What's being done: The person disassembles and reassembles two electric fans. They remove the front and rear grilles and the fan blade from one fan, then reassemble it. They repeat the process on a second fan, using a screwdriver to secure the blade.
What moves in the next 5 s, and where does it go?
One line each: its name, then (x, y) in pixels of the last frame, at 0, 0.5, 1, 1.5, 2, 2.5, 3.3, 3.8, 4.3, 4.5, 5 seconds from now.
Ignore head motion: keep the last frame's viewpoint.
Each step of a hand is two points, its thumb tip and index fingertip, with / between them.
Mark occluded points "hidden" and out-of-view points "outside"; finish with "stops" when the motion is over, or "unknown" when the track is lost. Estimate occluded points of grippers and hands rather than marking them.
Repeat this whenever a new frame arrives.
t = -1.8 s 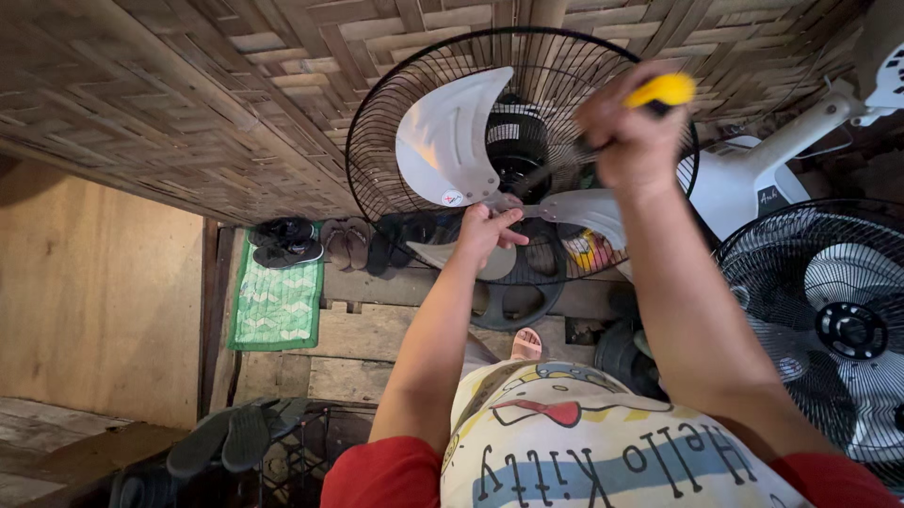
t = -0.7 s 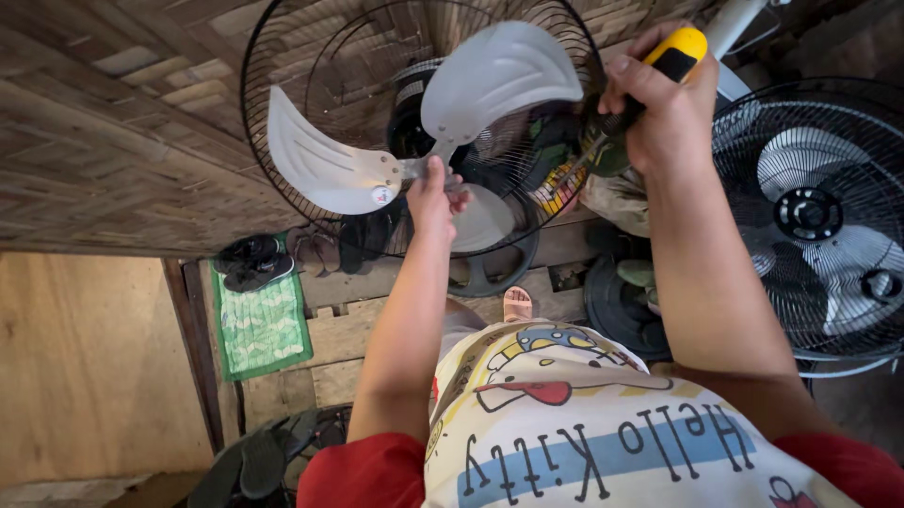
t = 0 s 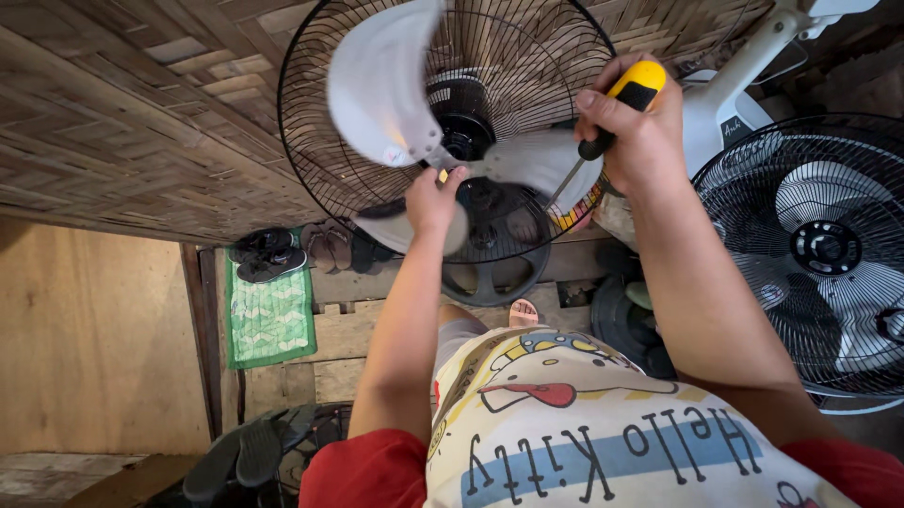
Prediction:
yellow and black screwdriver: (599, 141) (605, 143) (568, 177) (566, 383) outside outside outside (474, 398) (514, 334) (496, 307) (547, 377)
black front fan grille with logo cap: hidden hidden hidden hidden outside outside outside (388, 427) (412, 332) (380, 352) (358, 404)
left hand: (467, 166)/(446, 170) (461, 176)/(450, 161) (523, 160)/(532, 134) (552, 361)/(577, 367) outside outside (459, 457)/(476, 483) (413, 302)/(450, 307) (384, 268)/(412, 239) (389, 289)/(412, 265) (457, 399)/(448, 379)
right hand: (585, 99)/(608, 83) (592, 104)/(615, 93) (564, 141)/(585, 125) (589, 379)/(605, 384) outside outside outside (507, 417)/(515, 411) (483, 317)/(508, 315) (455, 328)/(496, 295) (502, 376)/(502, 337)

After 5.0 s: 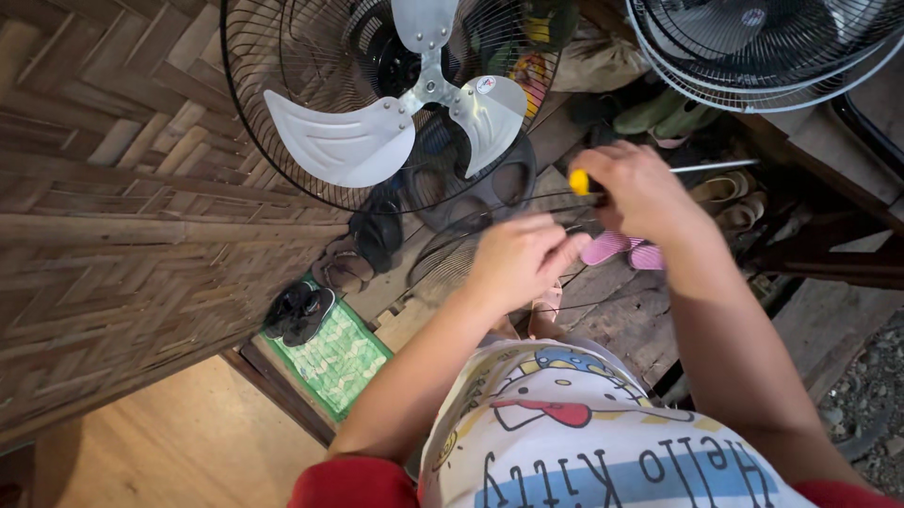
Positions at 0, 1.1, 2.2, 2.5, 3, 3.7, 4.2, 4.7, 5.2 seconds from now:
yellow and black screwdriver: (643, 175) (704, 216) outside outside (681, 5) hidden hidden hidden hidden
black front fan grille with logo cap: (544, 247) (573, 248) outside outside outside outside (393, 41) (389, 45) (397, 43)
left hand: (584, 243)/(562, 239) (591, 96)/(595, 122) outside outside outside (274, 98)/(302, 103) (312, 229)/(306, 219) (327, 216)/(326, 210) (311, 198)/(318, 188)
right hand: (602, 207)/(581, 175) (618, 211)/(644, 168) (668, 19)/outside (706, 27)/(687, 24) (684, 42)/(671, 25) outside outside outside outside

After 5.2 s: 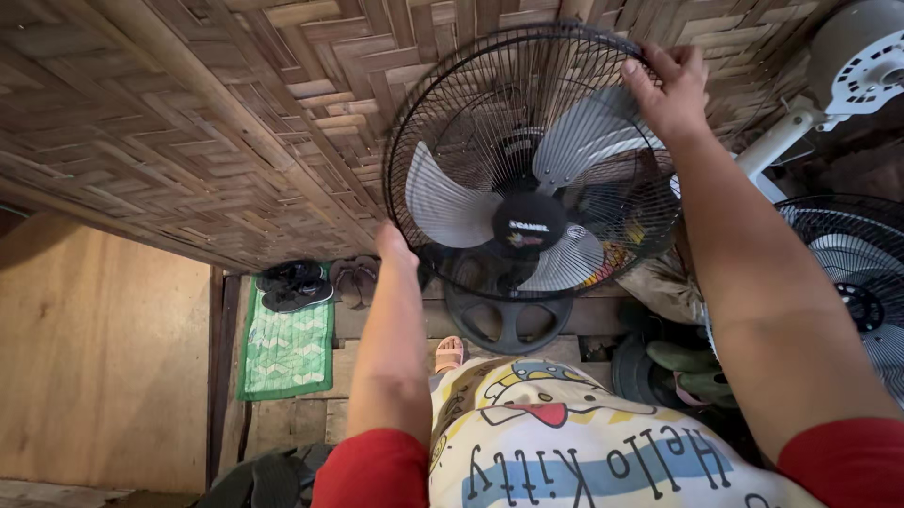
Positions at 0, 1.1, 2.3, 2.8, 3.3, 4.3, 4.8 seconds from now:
black front fan grille with logo cap: (531, 172) (535, 179) (532, 186) (530, 186) (530, 195) (534, 186) (536, 182)
left hand: (385, 217)/(396, 214) (400, 240)/(400, 220) (394, 227)/(394, 208) (394, 228)/(392, 206) (396, 237)/(394, 215) (388, 161)/(389, 162) (511, 99)/(478, 66)
right hand: (626, 68)/(644, 42) (628, 81)/(644, 52) (640, 73)/(650, 55) (628, 81)/(642, 60) (625, 89)/(644, 65) (696, 130)/(698, 124) (561, 131)/(611, 65)

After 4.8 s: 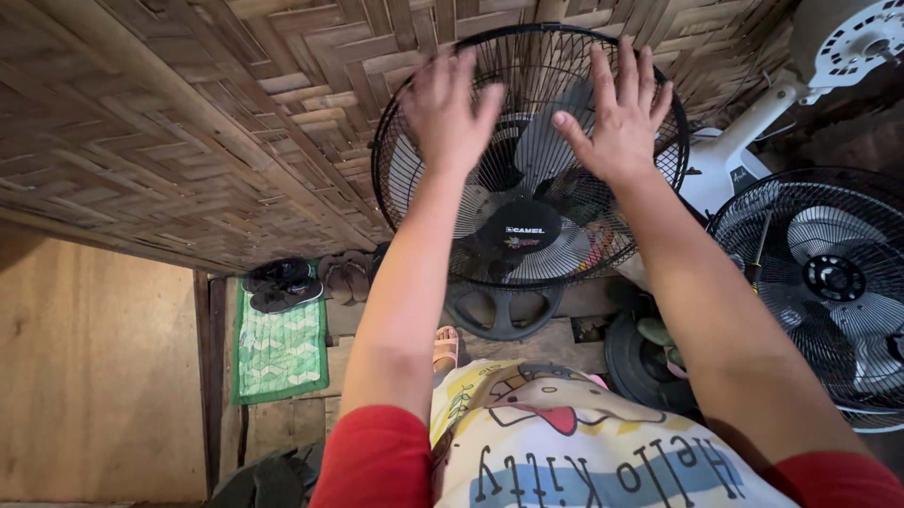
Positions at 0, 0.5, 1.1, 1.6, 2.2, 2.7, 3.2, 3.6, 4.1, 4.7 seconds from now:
left hand: (497, 87)/(460, 53) (558, 70)/(516, 21) (562, 88)/(511, 16) (515, 90)/(479, 38) (529, 88)/(486, 41) (538, 86)/(505, 29) (534, 92)/(507, 37) (512, 114)/(468, 72) (495, 124)/(469, 101) (454, 131)/(402, 116)
right hand: (551, 119)/(600, 48) (583, 113)/(626, 43) (599, 121)/(663, 42) (653, 141)/(695, 121) (596, 153)/(640, 123) (537, 147)/(554, 123) (543, 110)/(559, 71) (540, 109)/(578, 41) (539, 110)/(582, 31) (547, 114)/(592, 36)

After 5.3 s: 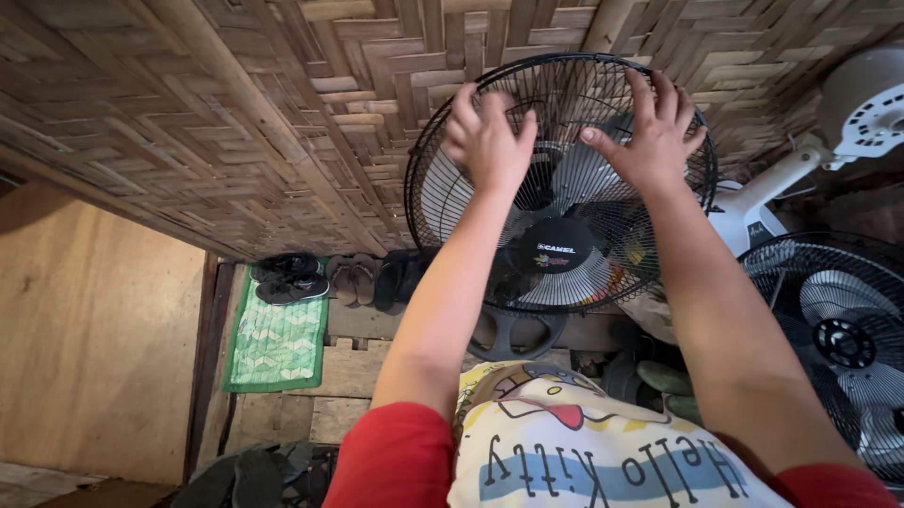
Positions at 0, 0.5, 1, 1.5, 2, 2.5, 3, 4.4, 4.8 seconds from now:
left hand: (528, 117)/(502, 110) (558, 106)/(547, 85) (560, 101)/(554, 83) (554, 103)/(546, 85) (570, 103)/(556, 78) (563, 89)/(551, 68) (571, 94)/(555, 78) (596, 95)/(561, 58) (587, 91)/(567, 58)
right hand: (580, 141)/(633, 73) (580, 142)/(634, 73) (581, 135)/(633, 71) (596, 137)/(650, 78) (633, 153)/(688, 107) (636, 123)/(678, 87) (639, 126)/(677, 90) (640, 137)/(697, 108) (646, 153)/(703, 124)

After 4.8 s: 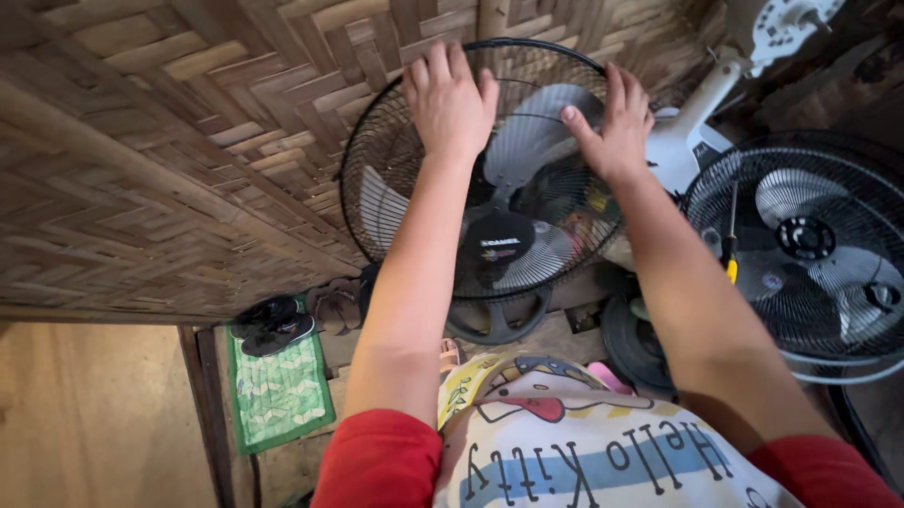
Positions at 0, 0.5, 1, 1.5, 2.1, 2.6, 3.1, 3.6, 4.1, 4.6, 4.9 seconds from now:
black front fan grille with logo cap: (492, 183) (480, 172) (495, 171) (493, 170) (496, 183) (460, 188) (478, 183) (478, 182) (485, 179) (484, 179) (456, 180)
black stand fan with rear grille: (480, 172) (472, 176) (478, 175) (473, 177) (490, 175) (452, 178) (462, 178) (465, 175) (466, 172) (465, 170) (438, 172)
left hand: (488, 71)/(457, 43) (632, 120)/(627, 82) (624, 117)/(618, 95) (625, 117)/(619, 99) (514, 106)/(517, 72) (345, 139)/(341, 114) (358, 163)/(365, 163) (360, 165)/(376, 165) (360, 170)/(377, 170) (359, 168)/(377, 165) (362, 153)/(394, 168)
right hand: (566, 114)/(614, 69) (618, 181)/(648, 170) (612, 181)/(636, 147) (612, 183)/(634, 146) (557, 148)/(587, 85) (402, 183)/(383, 122) (386, 202)/(371, 147) (391, 206)/(369, 151) (396, 205)/(376, 146) (395, 202)/(387, 139) (402, 206)/(392, 141)

